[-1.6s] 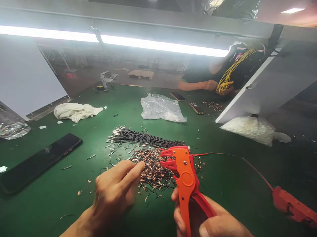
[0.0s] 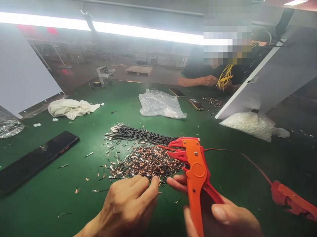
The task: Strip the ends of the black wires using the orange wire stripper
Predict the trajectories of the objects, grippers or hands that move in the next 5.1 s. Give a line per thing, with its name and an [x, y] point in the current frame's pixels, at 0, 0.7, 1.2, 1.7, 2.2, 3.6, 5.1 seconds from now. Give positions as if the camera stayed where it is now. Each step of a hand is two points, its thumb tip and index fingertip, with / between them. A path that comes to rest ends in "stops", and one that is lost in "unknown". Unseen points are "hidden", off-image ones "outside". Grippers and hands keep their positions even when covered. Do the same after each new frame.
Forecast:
orange and red wire stripper: [198, 172] [188, 178] [190, 173] [194, 172] [193, 187] [186, 191] [197, 172]
black wire with metal terminal: [107, 190] [150, 176] [153, 177] [156, 179] [158, 181] [115, 202] [175, 194]
left hand: [152, 188]/[159, 182] [143, 178]/[152, 177] unknown
right hand: [217, 212]/[177, 183] outside/[173, 191] [200, 236]/[175, 183] outside/[184, 184] outside/[175, 210] [192, 215]/[182, 236] [188, 204]/[181, 190]

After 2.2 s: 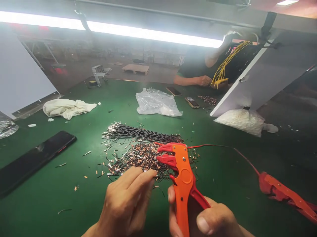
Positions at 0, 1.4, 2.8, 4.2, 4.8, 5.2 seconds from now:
orange and red wire stripper: [186, 178] [180, 182] [190, 165] [186, 169] [178, 188] [179, 198]
black wire with metal terminal: [155, 174] [114, 195] [171, 186] [178, 205] [118, 160] [118, 158]
left hand: [148, 183]/[158, 177] [157, 189]/[161, 200] unknown
right hand: [204, 229]/[170, 199] [185, 203]/[176, 223] [182, 194]/[176, 182] [197, 228]/[174, 183] outside/[161, 207] outside/[161, 219]

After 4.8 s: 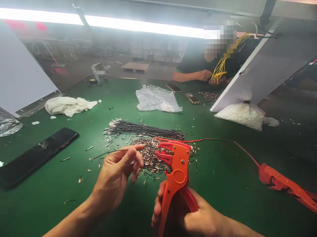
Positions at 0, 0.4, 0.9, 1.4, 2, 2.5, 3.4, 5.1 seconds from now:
orange and red wire stripper: [178, 178] [179, 187] [178, 186] [179, 183] [183, 185] [182, 180] [179, 182] [183, 167]
black wire with metal terminal: [119, 150] [119, 149] [117, 149] [114, 148] [116, 147] [124, 144] [148, 159] [145, 154]
left hand: [137, 149]/[143, 150] [136, 147]/[142, 148] [139, 149]/[143, 150] [138, 149]/[141, 151] [139, 148]/[142, 153] [138, 155]/[141, 148] [145, 160]/[149, 163] [141, 157]/[145, 158]
right hand: [176, 236]/[162, 196] outside/[162, 206] outside/[162, 208] [177, 232]/[165, 206] [183, 226]/[175, 217] [180, 209]/[179, 212] [180, 215]/[170, 212] [187, 192]/[170, 187]

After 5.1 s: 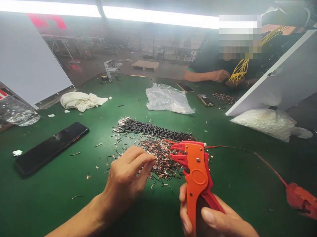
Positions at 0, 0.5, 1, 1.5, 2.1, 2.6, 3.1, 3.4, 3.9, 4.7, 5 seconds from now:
orange and red wire stripper: [198, 178] [199, 177] [202, 174] [194, 184] [194, 178] [193, 184] [197, 180] [196, 179] [193, 184] [192, 180] [194, 167]
black wire with metal terminal: [156, 158] [173, 187] [155, 160] [161, 163] [170, 175] [168, 184] [181, 196] [166, 176] [174, 181] [176, 179] [174, 177]
left hand: [151, 161]/[156, 162] [163, 184]/[171, 190] [152, 166]/[158, 163] [154, 168]/[158, 168] [159, 177]/[166, 177] [170, 191]/[173, 186] [175, 217]/[184, 182] [161, 176]/[165, 182] [172, 183]/[178, 196] [176, 180]/[177, 192] [166, 180]/[172, 183]
right hand: [204, 210]/[182, 198] [200, 201]/[181, 183] [205, 214]/[183, 190] outside/[182, 218] [210, 233]/[183, 205] outside/[179, 215] outside/[184, 211] outside/[184, 203] outside/[181, 218] [195, 189]/[190, 213] [197, 178]/[184, 188]

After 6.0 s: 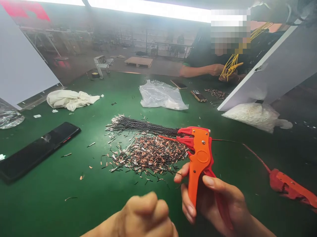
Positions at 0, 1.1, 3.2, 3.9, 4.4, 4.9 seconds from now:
orange and red wire stripper: [202, 159] [178, 169] [195, 165] [207, 164] [226, 217] [252, 154]
black wire with metal terminal: hidden [174, 212] hidden [115, 176] [109, 171] [114, 178]
right hand: [203, 177]/[184, 174] [189, 201]/[173, 193] [204, 204]/[183, 186] [219, 209]/[193, 186] outside [257, 191]/[232, 164]

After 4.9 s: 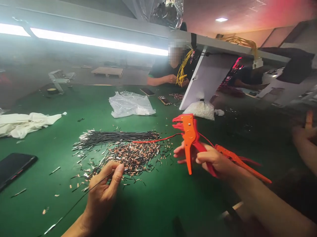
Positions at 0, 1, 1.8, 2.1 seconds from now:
orange and red wire stripper: [190, 138] [173, 139] [150, 152] [147, 153]
black wire with metal terminal: [87, 194] [93, 205] [105, 200] [103, 203]
left hand: [121, 167]/[122, 176] [124, 171]/[123, 185] [128, 174]/[126, 190] [130, 176]/[128, 192]
right hand: [196, 162]/[181, 149] [175, 157]/[167, 150] [152, 176]/[138, 166] [152, 177]/[139, 171]

